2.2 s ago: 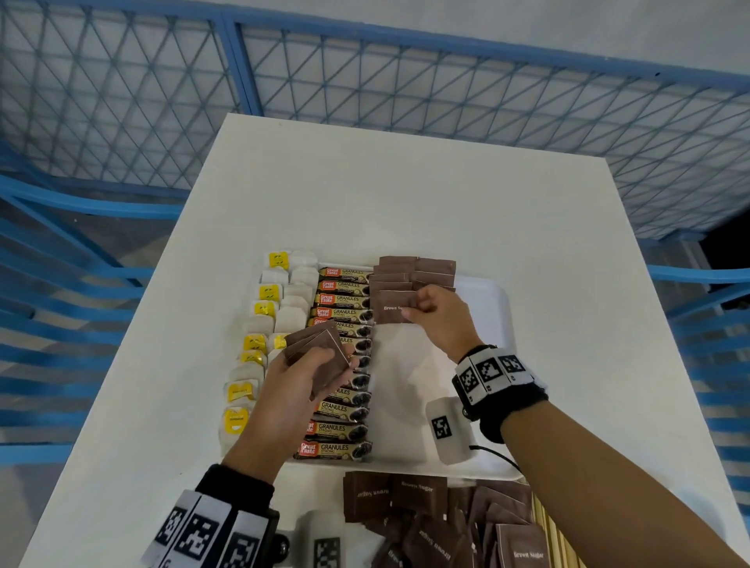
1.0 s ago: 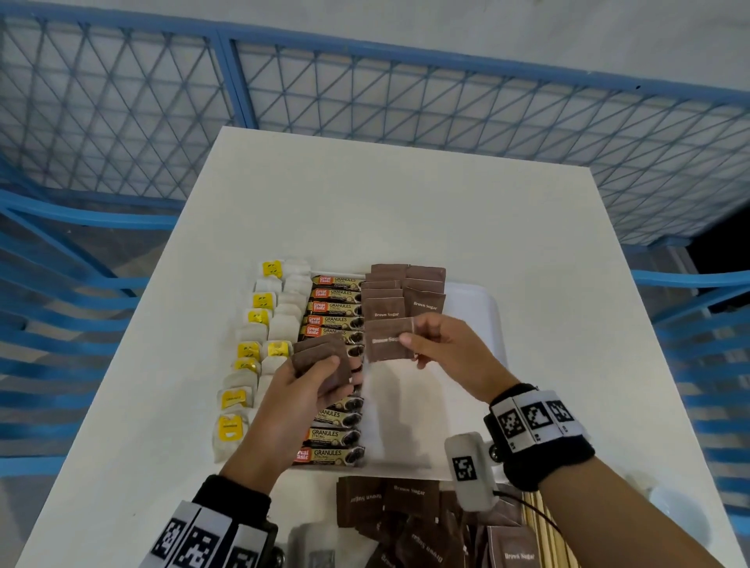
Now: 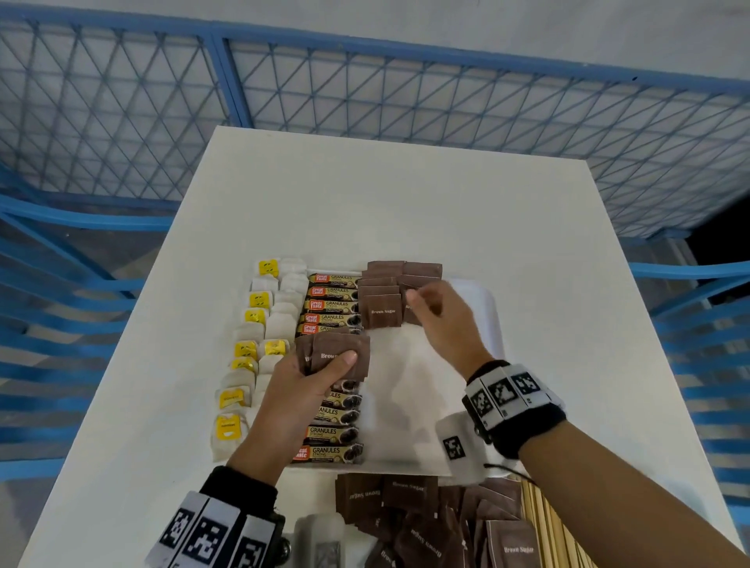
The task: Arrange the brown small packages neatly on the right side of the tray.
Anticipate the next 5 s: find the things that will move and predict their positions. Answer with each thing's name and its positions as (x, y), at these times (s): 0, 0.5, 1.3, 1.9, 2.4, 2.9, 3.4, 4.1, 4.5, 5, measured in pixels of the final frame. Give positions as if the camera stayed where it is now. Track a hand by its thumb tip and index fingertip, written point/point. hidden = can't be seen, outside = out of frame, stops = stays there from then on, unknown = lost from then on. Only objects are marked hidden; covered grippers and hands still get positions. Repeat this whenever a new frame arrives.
small stack of brown sugar packets: (334, 355) (349, 342) (384, 315) (388, 313) (381, 316) stops
brown sugar packet: hidden (385, 341) (425, 312) stops
left hand: (351, 351)/(351, 335) (358, 346)/(375, 337) (376, 318)/(373, 292) (373, 344)/(372, 330) (384, 517)/(386, 506) outside/(435, 501) (360, 566)/outside outside/(391, 551) outside/(370, 531) (394, 526)/(402, 522)
right hand: (408, 291)/(416, 294) (401, 333)/(402, 330) (436, 307)/(448, 288) (420, 325)/(420, 311) (454, 501)/(451, 481) (435, 561)/(435, 536) outside/(430, 525) (460, 550)/(458, 524) (495, 552)/(486, 485) (510, 524)/(513, 507)

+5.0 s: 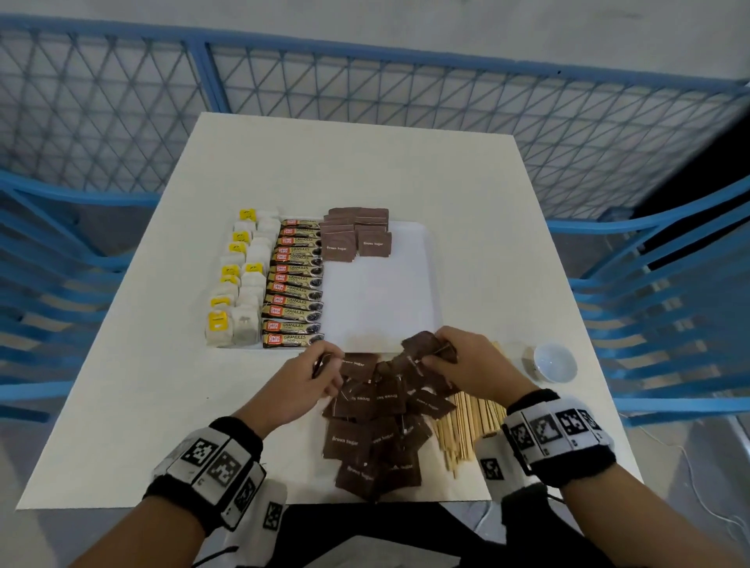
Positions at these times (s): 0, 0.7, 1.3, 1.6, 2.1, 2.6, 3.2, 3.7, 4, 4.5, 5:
thick bunch of brown sugar packets: (325, 364) (309, 348) (294, 352) (298, 352) (319, 349) (295, 339) (315, 325) (285, 303) (261, 296) (258, 281) (264, 282)
brown sugar packet: hidden hidden (378, 393) (399, 363) (356, 315) (345, 301) (341, 286) (372, 254) (339, 241) (335, 245) (333, 243)
left hand: (340, 361)/(346, 360) (317, 349)/(320, 323) (304, 352)/(306, 330) (309, 353)/(320, 328) (350, 341)/(354, 329) (304, 350)/(312, 325) (323, 340)/(334, 313) (290, 305)/(295, 286) (268, 296)/(268, 267) (267, 278)/(268, 259) (271, 280)/(273, 261)
right hand: (422, 356)/(426, 348) (381, 448)/(371, 388) (382, 395)/(371, 384) (399, 381)/(397, 381) (350, 345)/(343, 324) (358, 304)/(349, 303) (356, 304)/(355, 302) (381, 271)/(384, 264) (350, 258)/(356, 249) stops

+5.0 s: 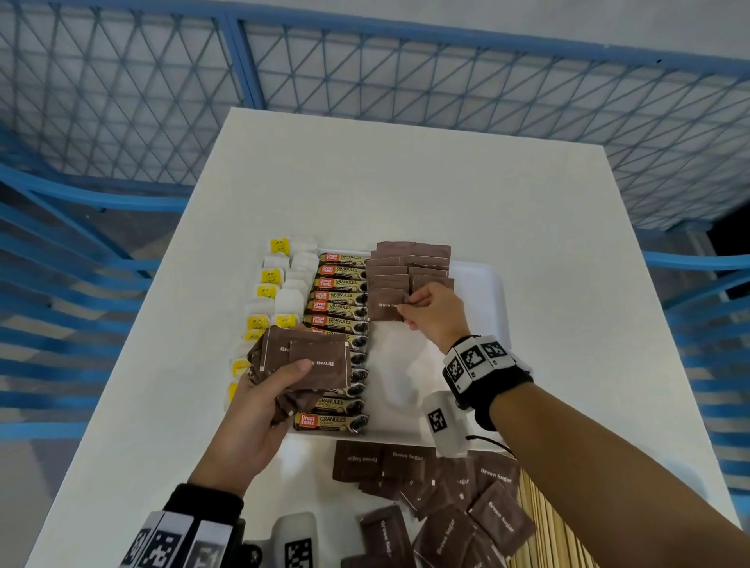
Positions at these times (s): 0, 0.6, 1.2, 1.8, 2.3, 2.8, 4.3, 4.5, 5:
thick bunch of brown sugar packets: (300, 367) (316, 360) (333, 376) (340, 374) (324, 371) (327, 369) (317, 375) (317, 374) (322, 367)
brown sugar packet: hidden (340, 356) (401, 349) (396, 319) (427, 300) (426, 300) hidden hidden hidden
left hand: (309, 363)/(313, 336) (332, 365)/(337, 333) (340, 388)/(351, 354) (357, 385)/(358, 357) (330, 372)/(335, 348) (339, 368)/(338, 347) (327, 375)/(333, 349) (327, 373)/(334, 348) (331, 364)/(336, 341)
right hand: (399, 305)/(413, 301) (352, 355)/(362, 349) (395, 330)/(381, 325) (408, 330)/(403, 324) (440, 304)/(445, 303) (439, 300)/(454, 296) (401, 319)/(405, 312) (396, 316)/(402, 310) (395, 308)/(405, 297)

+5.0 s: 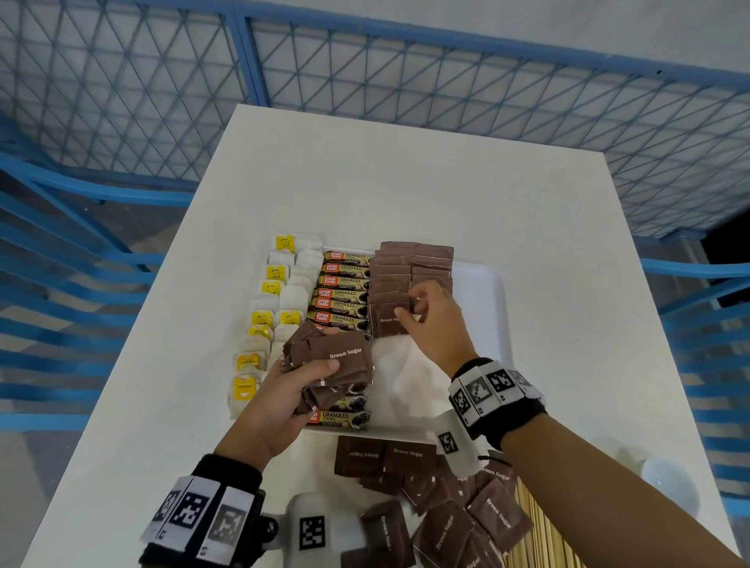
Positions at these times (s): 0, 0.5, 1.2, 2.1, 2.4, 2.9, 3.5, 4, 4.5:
thick bunch of brown sugar packets: (327, 363) (326, 364) (323, 363) (322, 364) (307, 366) (308, 367) (315, 363) (309, 366) (319, 366)
brown sugar packet: hidden (372, 345) (430, 307) (430, 306) (430, 306) (430, 306) (430, 306) (430, 306) hidden
brown sugar packet: hidden hidden hidden (364, 355) (385, 344) (389, 327) stops
brown sugar packet: hidden hidden hidden hidden hidden hidden hidden (380, 350) (440, 314)
left hand: (335, 361)/(341, 337) (346, 364)/(353, 336) (341, 372)/(337, 332) (341, 360)/(347, 333) (326, 361)/(327, 337) (329, 355)/(323, 332) (334, 372)/(331, 328) (328, 353)/(331, 332) (328, 362)/(334, 339)
right hand: (399, 307)/(409, 296) (386, 346)/(382, 342) (443, 312)/(449, 309) (371, 350)/(367, 347) (398, 348)/(391, 342) (402, 327)/(410, 323) (379, 317)/(380, 326) (389, 357)/(390, 356) (444, 318)/(450, 315)

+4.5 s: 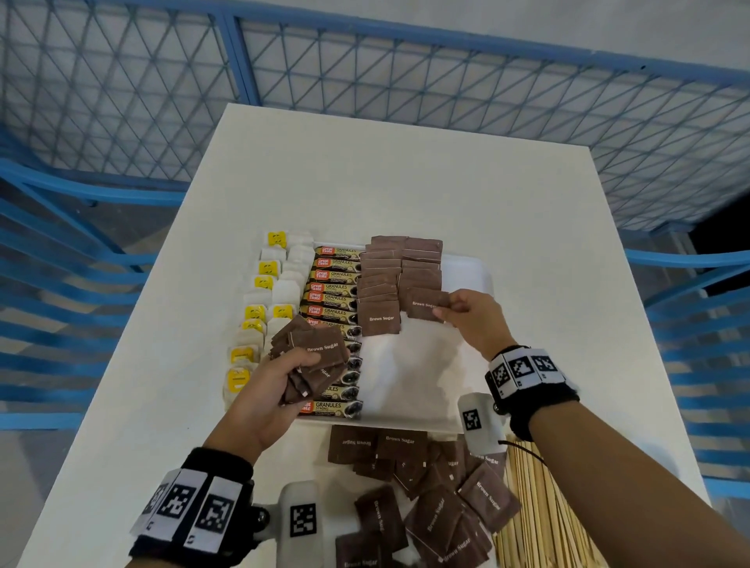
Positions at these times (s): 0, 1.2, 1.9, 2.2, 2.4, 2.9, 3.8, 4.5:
thick bunch of brown sugar packets: (311, 356) (308, 359) (310, 360) (317, 357) (323, 355) (330, 366) (321, 369) (325, 354)
brown sugar packet: hidden (345, 348) (381, 330) stops
brown sugar packet: hidden hidden hidden hidden hidden (387, 336) (419, 311) (421, 314)
left hand: (320, 352)/(325, 329) (332, 355)/(336, 334) (321, 356)/(324, 339) (329, 356)/(329, 334) (335, 350)/(331, 329) (355, 359)/(359, 347) (334, 361)/(337, 348) (340, 345)/(347, 334)
right hand: (434, 309)/(439, 306) (362, 357)/(359, 350) (397, 329)/(398, 326) (395, 319)/(403, 314) (367, 319)/(365, 335) (394, 341)/(391, 332) (428, 309)/(437, 304) (348, 360)/(357, 367)

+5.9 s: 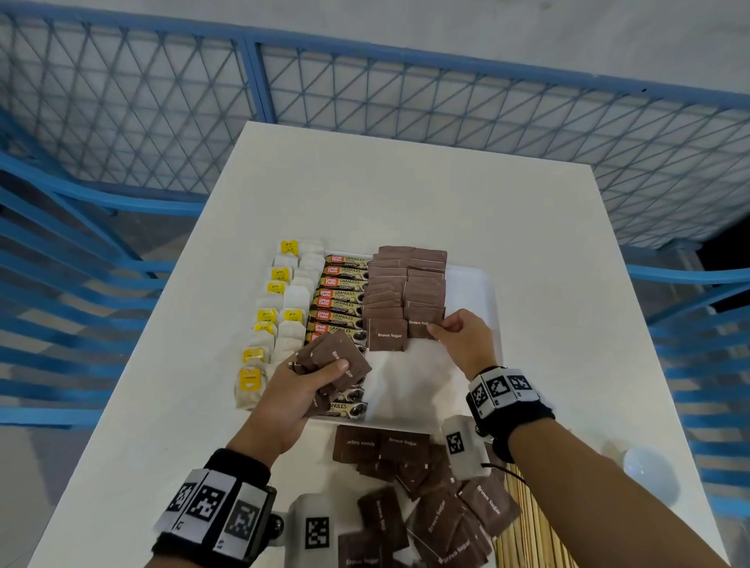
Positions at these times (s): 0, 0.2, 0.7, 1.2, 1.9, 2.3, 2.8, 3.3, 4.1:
thick bunch of brown sugar packets: (332, 365) (337, 363) (341, 357) (333, 369) (344, 367) (343, 373) (337, 384) (341, 377) (347, 384)
brown sugar packet: hidden hidden (360, 348) (429, 336) (424, 330) (425, 328) hidden hidden hidden
brown sugar packet: hidden hidden hidden hidden hidden (358, 348) (389, 347) (383, 346) (378, 343)
left hand: (345, 363)/(342, 343) (351, 360)/(347, 344) (359, 355)/(358, 338) (347, 357)/(351, 350) (354, 366)/(361, 353) (361, 355)/(364, 340) (341, 373)/(354, 350) (349, 368)/(352, 346) (353, 362)/(363, 343)
right hand: (430, 325)/(444, 328) (430, 318)/(450, 314) (371, 361)/(374, 361) (439, 333)/(437, 329) (424, 333)/(440, 306) (367, 355)/(369, 352) (400, 341)/(396, 335) (390, 340)/(400, 332) (418, 349)/(417, 343)

